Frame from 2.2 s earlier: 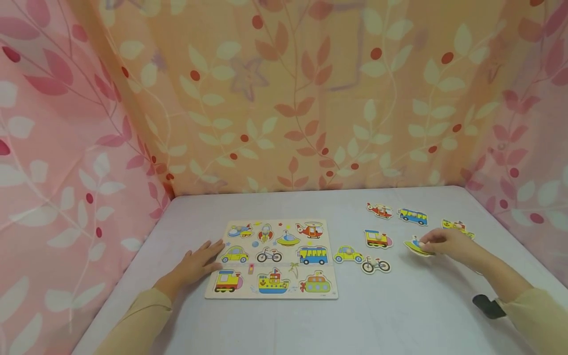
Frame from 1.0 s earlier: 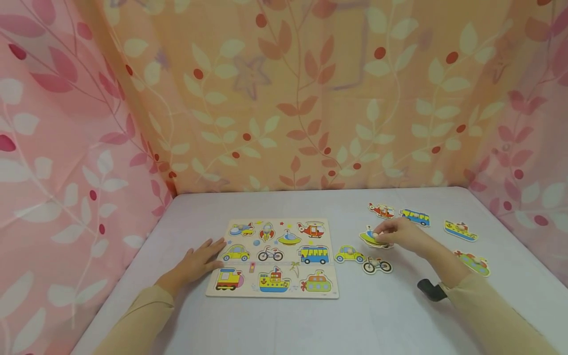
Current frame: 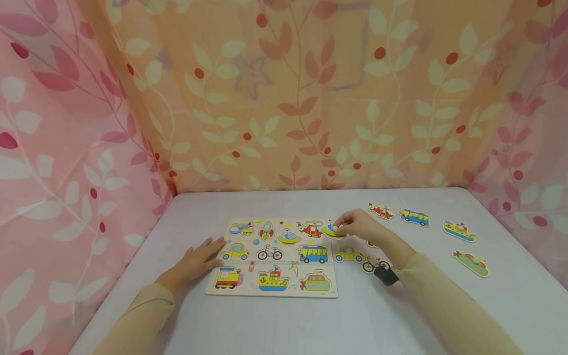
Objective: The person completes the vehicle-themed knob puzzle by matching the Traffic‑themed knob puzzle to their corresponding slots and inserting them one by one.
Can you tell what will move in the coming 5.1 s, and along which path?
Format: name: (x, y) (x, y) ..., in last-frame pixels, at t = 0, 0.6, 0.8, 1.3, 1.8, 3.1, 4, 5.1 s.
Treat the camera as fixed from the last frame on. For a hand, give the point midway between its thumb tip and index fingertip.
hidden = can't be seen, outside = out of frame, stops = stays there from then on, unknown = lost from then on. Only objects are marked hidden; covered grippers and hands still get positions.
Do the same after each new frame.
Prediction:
yellow and blue UFO puzzle piece: (332, 231) (310, 233) (304, 233) (294, 236) (290, 237) stops
right hand: (332, 231) (310, 233) (306, 233) (295, 236) (292, 236) (293, 230) (337, 215) (376, 203)

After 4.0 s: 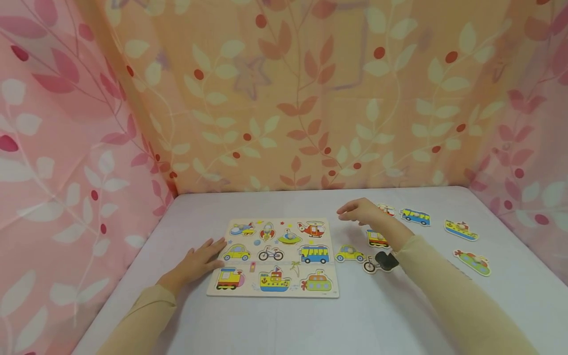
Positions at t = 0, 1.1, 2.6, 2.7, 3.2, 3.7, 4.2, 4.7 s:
red helicopter puzzle piece: (386, 210) (386, 210) (381, 210) (381, 210) (380, 210) (374, 211) (366, 212) (354, 216)
right hand: (338, 215) (377, 202) (384, 210) (384, 211) (383, 211) (376, 209) (368, 210) (354, 214)

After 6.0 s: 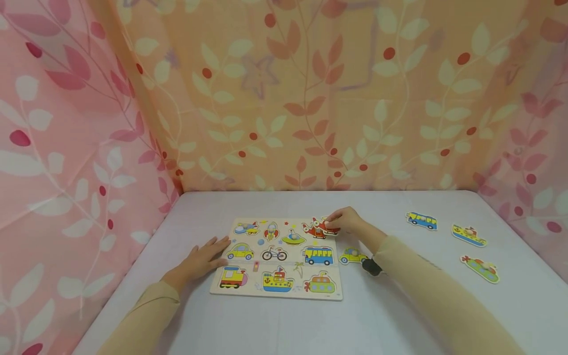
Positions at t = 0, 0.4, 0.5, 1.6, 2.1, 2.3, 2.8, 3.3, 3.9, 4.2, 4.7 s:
right hand: (325, 224) (319, 226) (318, 226) (314, 230) (314, 230) (314, 230) (339, 219) (351, 238) (352, 254) stops

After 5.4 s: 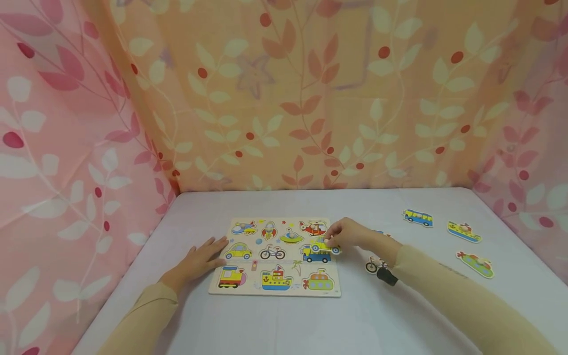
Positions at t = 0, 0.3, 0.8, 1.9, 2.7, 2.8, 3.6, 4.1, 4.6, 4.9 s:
yellow car puzzle piece: (326, 247) (312, 245) (299, 246) (272, 251) (254, 251) (251, 252) (240, 252) stops
right hand: (324, 244) (312, 244) (297, 245) (271, 250) (250, 250) (248, 250) (238, 251) (235, 252) (249, 243) (272, 235)

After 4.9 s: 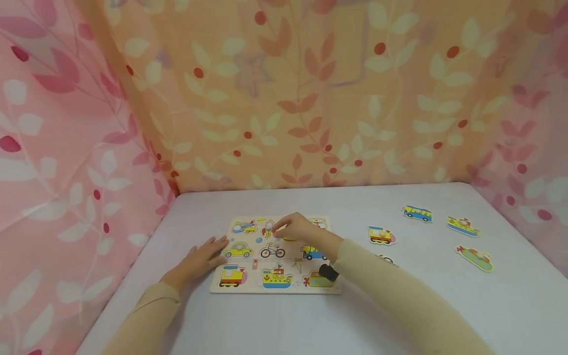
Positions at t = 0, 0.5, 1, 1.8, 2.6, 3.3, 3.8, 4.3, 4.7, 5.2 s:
bicycle puzzle piece: (385, 258) (385, 258) (385, 258) (385, 258) (380, 262) (380, 262) (375, 255) (360, 250) (343, 248) (324, 245)
right hand: (271, 234) (307, 228) (337, 227) (368, 251) (375, 262) (374, 263) (371, 257) (356, 250) (339, 248) (321, 246)

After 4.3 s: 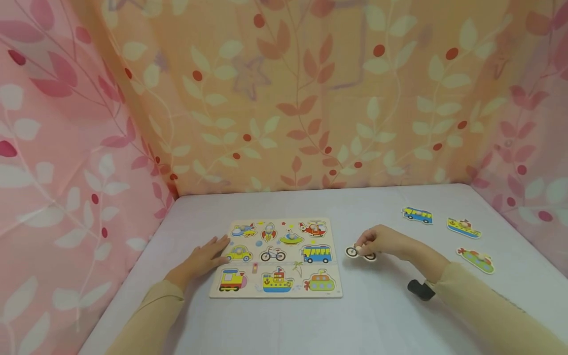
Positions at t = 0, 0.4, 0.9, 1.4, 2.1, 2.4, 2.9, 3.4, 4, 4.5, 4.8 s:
bicycle puzzle piece: (360, 252) (343, 250) (325, 248) (309, 249) (293, 252) (287, 252) (276, 254) stops
right hand: (356, 253) (339, 251) (321, 248) (305, 248) (288, 252) (283, 253) (272, 255) (269, 255) (276, 256) (278, 255) (285, 247)

